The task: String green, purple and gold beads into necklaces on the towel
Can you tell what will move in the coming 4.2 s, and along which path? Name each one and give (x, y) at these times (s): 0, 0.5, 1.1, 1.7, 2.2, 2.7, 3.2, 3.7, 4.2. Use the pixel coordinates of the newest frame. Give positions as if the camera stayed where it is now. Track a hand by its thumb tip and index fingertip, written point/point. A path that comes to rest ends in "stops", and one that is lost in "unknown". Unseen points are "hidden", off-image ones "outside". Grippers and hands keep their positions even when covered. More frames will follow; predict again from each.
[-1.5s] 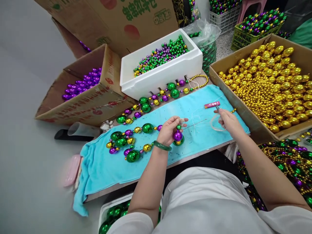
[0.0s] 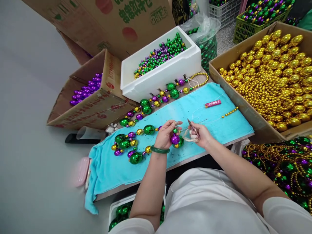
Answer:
green, purple and gold bead necklace: (146, 140) (141, 143) (138, 146) (136, 148) (124, 151) (118, 154) (118, 159) (128, 153) (125, 156)
small scissors with pale handles: (191, 132) (189, 133) (198, 125) (216, 124) stops
left hand: (177, 124)/(175, 125) (174, 128)/(174, 130) (170, 131)/(173, 133) (167, 127)/(168, 128) (138, 129)/(141, 131) (123, 129)/(128, 131) (129, 132)/(134, 132) (130, 133)/(132, 134) (141, 138)/(143, 140)
right hand: (190, 122)/(189, 128) (187, 121)/(187, 130) (196, 111)/(196, 121) (201, 123)/(198, 116) (194, 124)/(193, 124) (161, 112)/(160, 111) (128, 139)/(134, 136) (136, 131)/(142, 127) (142, 135)/(145, 135)

